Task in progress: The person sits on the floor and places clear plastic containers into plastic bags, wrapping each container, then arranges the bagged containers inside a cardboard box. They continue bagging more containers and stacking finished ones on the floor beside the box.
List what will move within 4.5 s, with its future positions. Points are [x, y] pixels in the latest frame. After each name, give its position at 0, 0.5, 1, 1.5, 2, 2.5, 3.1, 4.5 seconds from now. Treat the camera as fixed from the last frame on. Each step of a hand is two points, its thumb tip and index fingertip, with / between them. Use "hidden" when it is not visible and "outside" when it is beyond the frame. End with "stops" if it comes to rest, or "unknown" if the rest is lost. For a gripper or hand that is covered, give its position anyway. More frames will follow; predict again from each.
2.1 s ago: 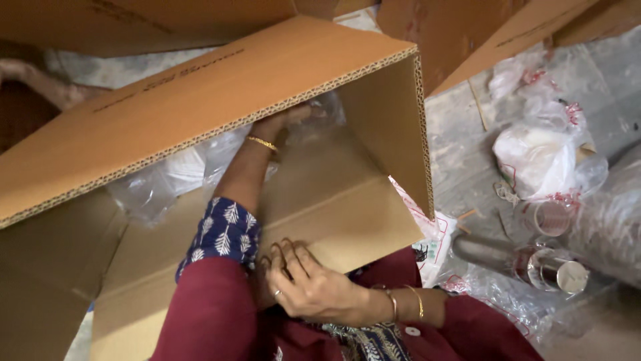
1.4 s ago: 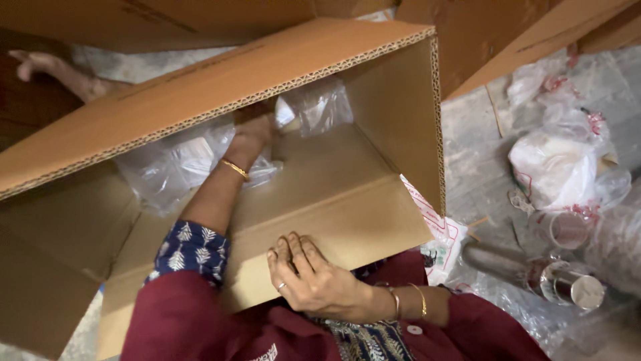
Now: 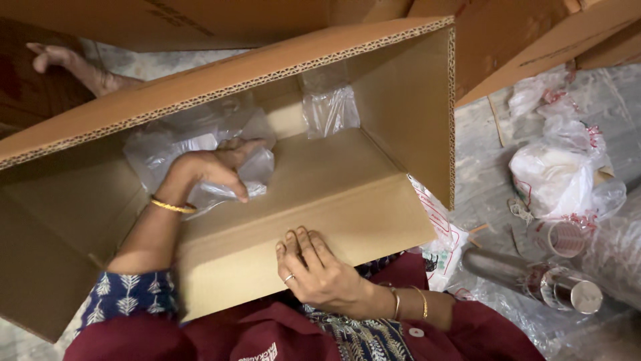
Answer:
bagged clear plastic containers: [245, 165] [260, 138] [289, 134] [254, 128] [262, 140] [267, 144] [279, 129] [291, 122]
left hand: [245, 201]/[263, 143] [275, 113]/[225, 75] [314, 138]/[304, 81] [332, 115]/[322, 85] [263, 159]/[281, 117] [265, 159]/[287, 139] [273, 121]/[276, 128] [256, 84]/[248, 78]

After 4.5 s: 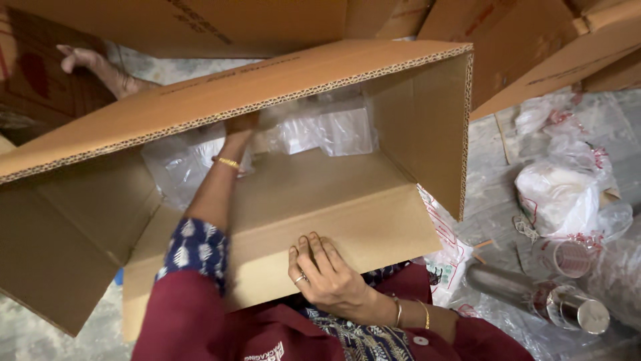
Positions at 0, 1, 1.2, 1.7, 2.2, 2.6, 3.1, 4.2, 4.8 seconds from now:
bagged clear plastic containers: [212, 152] [262, 146] [266, 149] [261, 152] [235, 150] [264, 140] stops
bagged clear plastic containers: [173, 172] [173, 172] [173, 172] [173, 172] [173, 172] [173, 172] [193, 169] [193, 157] [227, 152]
left hand: [269, 93]/[262, 87] [272, 149]/[257, 111] [280, 153]/[267, 111] [262, 142]/[251, 108] [244, 107]/[222, 81] [255, 130]/[240, 106] [206, 151]/[189, 132] [180, 126]/[162, 118] [219, 135]/[208, 126]
right hand: [301, 273]/[298, 246] [303, 267]/[301, 241] [303, 269]/[300, 242] [304, 268]/[301, 243] [304, 268]/[302, 243] [303, 267]/[301, 241] [307, 265]/[304, 240] [312, 263]/[306, 239] [312, 263]/[307, 239]

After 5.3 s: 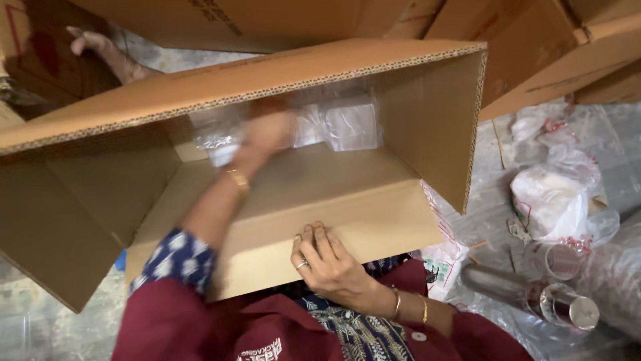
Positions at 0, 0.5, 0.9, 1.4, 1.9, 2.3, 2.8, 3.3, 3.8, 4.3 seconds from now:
large open cardboard box: [270, 165] [267, 150] [270, 140] [264, 138] [271, 141] [280, 128] [274, 104] [270, 105] [278, 101] [273, 92]
bagged clear plastic containers: hidden hidden hidden [191, 151] [198, 146] [168, 144] stops
left hand: [291, 124]/[283, 105] [355, 131]/[346, 94] [225, 136]/[228, 102] [191, 150]/[191, 118] [197, 149]/[196, 121] [251, 116]/[234, 86] [268, 181]/[250, 140] [248, 218]/[226, 190] [251, 217]/[230, 190] [244, 222]/[221, 195]
right hand: [305, 261]/[303, 235] [301, 253]/[299, 227] [302, 247]/[297, 221] [317, 240]/[307, 214] [323, 244]/[312, 218] [325, 240]/[317, 215] [436, 196]/[446, 183] [415, 196]/[424, 191] [415, 176]/[421, 171] [418, 154]/[420, 148]

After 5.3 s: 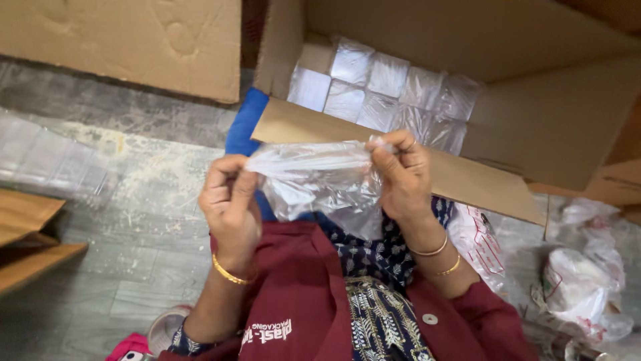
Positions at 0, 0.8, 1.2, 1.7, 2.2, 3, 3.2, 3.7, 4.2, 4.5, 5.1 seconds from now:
clear plastic bag: [320, 183] [272, 177] [274, 194] [275, 187] [243, 152] [271, 159] [289, 177] [272, 186] [268, 213] [252, 215] [80, 166]
left hand: [259, 172]/[256, 165] [245, 171]/[241, 167] [225, 179]/[222, 182] [259, 181]/[252, 176] [184, 185]/[169, 187] [244, 193]/[221, 182] [266, 198]/[244, 170] [268, 207]/[248, 200] [222, 205]/[226, 202] [179, 229]/[178, 215] [2, 171]/outside
right hand: [377, 152]/[377, 148] [298, 150]/[299, 129] [291, 146]/[284, 140] [277, 164]/[283, 162] [317, 137]/[313, 134] [278, 179]/[283, 177] [284, 187]/[293, 188] [274, 177]/[282, 184] [292, 159]/[310, 165] [276, 171]/[298, 156] [57, 115]/[54, 111]

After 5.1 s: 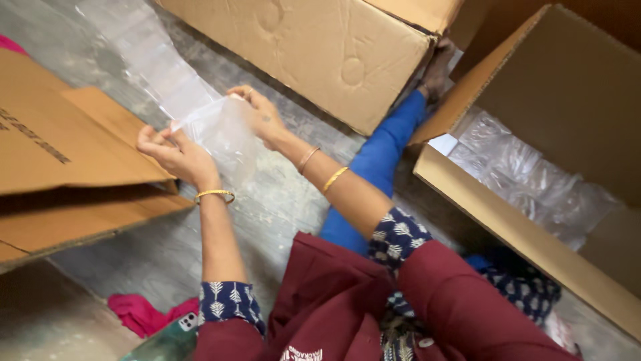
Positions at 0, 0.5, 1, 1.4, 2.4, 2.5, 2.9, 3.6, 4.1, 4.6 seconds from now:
clear plastic bag: [222, 138] [251, 159] [351, 224] [341, 204] [342, 237] [343, 249] [319, 251] [515, 125] [457, 130] [452, 124]
left hand: [174, 122]/[153, 124] [207, 161]/[207, 161] [320, 199]/[321, 199] [308, 178]/[320, 174] [333, 204]/[341, 207] [333, 208]/[338, 212] [312, 205]/[315, 210] [318, 208]/[307, 197] [312, 213]/[306, 204] [327, 211]/[320, 203]
right hand: [229, 94]/[225, 90] [270, 124]/[270, 128] [379, 191]/[377, 195] [371, 182]/[366, 183] [380, 189]/[373, 198] [376, 193]/[370, 202] [361, 201]/[357, 195] [529, 133]/[567, 104] [459, 133]/[478, 118] [437, 152]/[462, 110]

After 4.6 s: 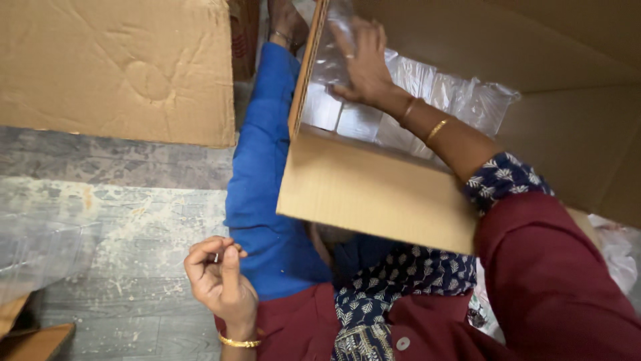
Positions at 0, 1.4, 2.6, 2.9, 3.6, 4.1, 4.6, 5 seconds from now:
stack of clear plastic containers: [68, 249] [68, 249] [55, 232] [148, 224] [181, 239] stops
stack of clear plastic containers: [25, 254] [25, 254] [25, 254] [25, 254] [25, 254] outside outside [108, 232]
left hand: [232, 248]/[217, 244] [142, 254]/[117, 260] [128, 189]/[79, 251] [211, 205]/[149, 237] [100, 206]/[33, 265] [41, 172]/outside [129, 196]/[36, 237] [189, 232]/[105, 236]
right hand: [332, 89]/[335, 28] [328, 53]/[317, 44] [313, 157]/[314, 94] [310, 158]/[310, 93] [310, 157]/[309, 94] [322, 163]/[323, 101] [316, 161]/[316, 98] [306, 160]/[307, 98]

